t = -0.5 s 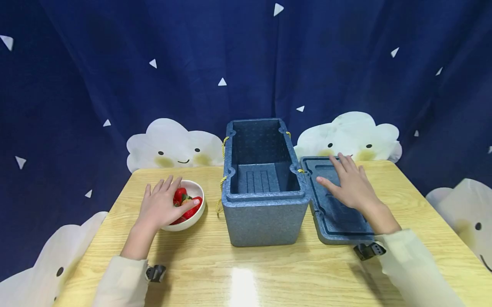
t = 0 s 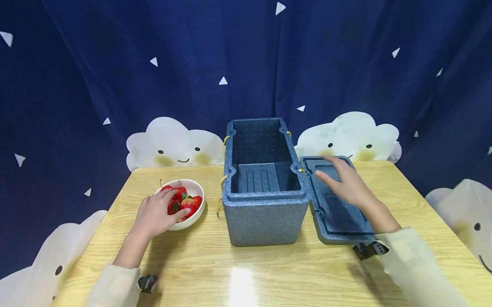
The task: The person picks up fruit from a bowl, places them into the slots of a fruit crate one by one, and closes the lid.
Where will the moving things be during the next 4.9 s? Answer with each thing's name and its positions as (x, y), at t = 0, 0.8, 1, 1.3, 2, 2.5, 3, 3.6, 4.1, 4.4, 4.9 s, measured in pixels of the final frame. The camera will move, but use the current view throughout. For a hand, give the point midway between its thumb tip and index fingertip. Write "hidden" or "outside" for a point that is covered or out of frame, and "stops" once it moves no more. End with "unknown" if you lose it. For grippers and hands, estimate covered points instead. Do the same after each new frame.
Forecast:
left hand: (185, 200) (184, 195) (182, 193) (177, 194) (177, 193) (176, 192) (175, 191) (179, 192) (186, 193) (188, 201) (192, 203)
right hand: (322, 164) (307, 165) (305, 165) (302, 166) (303, 172) (304, 172) (304, 172) (302, 175) stops

